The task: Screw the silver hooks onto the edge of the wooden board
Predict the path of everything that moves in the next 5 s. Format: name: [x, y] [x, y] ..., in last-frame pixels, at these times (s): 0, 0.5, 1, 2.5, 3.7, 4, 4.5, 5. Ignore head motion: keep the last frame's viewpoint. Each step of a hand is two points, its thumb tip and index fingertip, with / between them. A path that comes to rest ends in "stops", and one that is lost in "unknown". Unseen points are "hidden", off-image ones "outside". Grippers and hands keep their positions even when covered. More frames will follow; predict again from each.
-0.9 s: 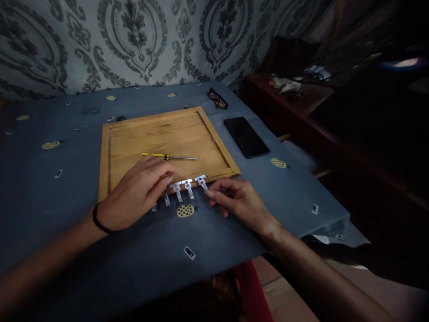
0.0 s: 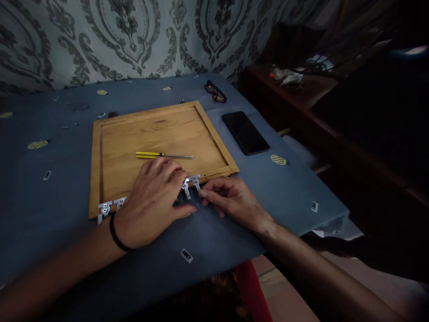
left hand: [194, 206]/[187, 182] [200, 202]/[192, 183] [200, 199]/[192, 181] [198, 188]/[194, 177] stops
right hand: [194, 192]/[201, 200] [194, 191]/[203, 201] [195, 190]/[205, 201] [212, 191]/[196, 180] [210, 191]/[200, 183] stops

